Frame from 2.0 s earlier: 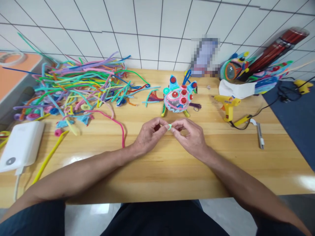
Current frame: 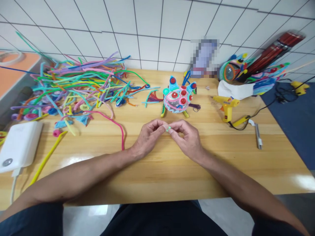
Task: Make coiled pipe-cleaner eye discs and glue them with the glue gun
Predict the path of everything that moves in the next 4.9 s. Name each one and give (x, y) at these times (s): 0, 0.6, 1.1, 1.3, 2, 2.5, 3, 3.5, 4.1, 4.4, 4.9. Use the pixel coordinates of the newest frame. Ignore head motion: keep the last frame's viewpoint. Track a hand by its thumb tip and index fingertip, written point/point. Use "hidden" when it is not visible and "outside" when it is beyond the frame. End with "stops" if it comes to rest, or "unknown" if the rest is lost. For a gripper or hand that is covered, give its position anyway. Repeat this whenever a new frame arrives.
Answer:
left hand: (169, 126)/(167, 129) (170, 127)/(169, 130) (174, 129)/(170, 131) (174, 129)/(170, 132) (173, 132)/(169, 134) (174, 131)/(166, 136) (172, 130)/(168, 133) (173, 131)/(169, 134) (173, 130)/(169, 134) (172, 132)/(168, 135) (172, 129)/(168, 133)
right hand: (170, 129)/(169, 129) (170, 129)/(172, 125) (171, 130)/(171, 130) (171, 129)/(172, 130) (174, 127)/(173, 131) (173, 130)/(172, 133) (174, 127)/(172, 129) (174, 131)/(174, 133) (172, 131)/(170, 130) (173, 132)/(171, 134) (171, 130)/(171, 128)

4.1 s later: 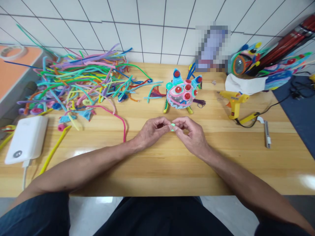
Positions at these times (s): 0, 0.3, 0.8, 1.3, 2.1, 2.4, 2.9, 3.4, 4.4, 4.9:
right hand: (175, 127)/(173, 126) (175, 128)/(173, 130) (174, 126)/(173, 124) (174, 128)/(173, 126) (174, 126)/(174, 128) (178, 120)/(178, 118) (175, 122)/(175, 126) (175, 124)/(175, 127) (217, 110)/(219, 118) (227, 105)/(235, 104)

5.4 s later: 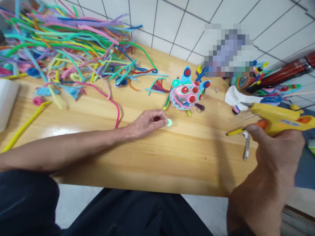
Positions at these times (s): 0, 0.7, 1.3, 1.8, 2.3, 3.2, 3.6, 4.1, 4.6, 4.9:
yellow glue gun: (280, 118) (202, 122) (202, 123) (205, 122) (203, 122) (199, 123) (199, 124) (200, 123) (203, 123) (200, 123)
right hand: (246, 123)/(253, 125) (193, 127)/(192, 126) (195, 129)/(195, 128) (194, 127)/(195, 127) (198, 126)/(197, 125) (196, 129)/(197, 131) (196, 130)/(197, 132) (197, 130)/(198, 132) (193, 127)/(193, 127) (196, 129)/(195, 130)

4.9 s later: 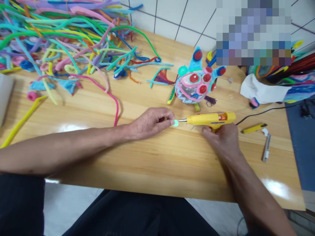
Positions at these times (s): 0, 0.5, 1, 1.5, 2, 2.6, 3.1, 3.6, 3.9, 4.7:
right hand: (205, 126)/(205, 127) (206, 127)/(209, 132) (206, 127)/(207, 131) (207, 128)/(210, 132) (206, 128)/(208, 131) (206, 127)/(208, 131) (206, 128)/(208, 132) (205, 127)/(208, 132) (199, 124)/(203, 126) (207, 128)/(210, 131)

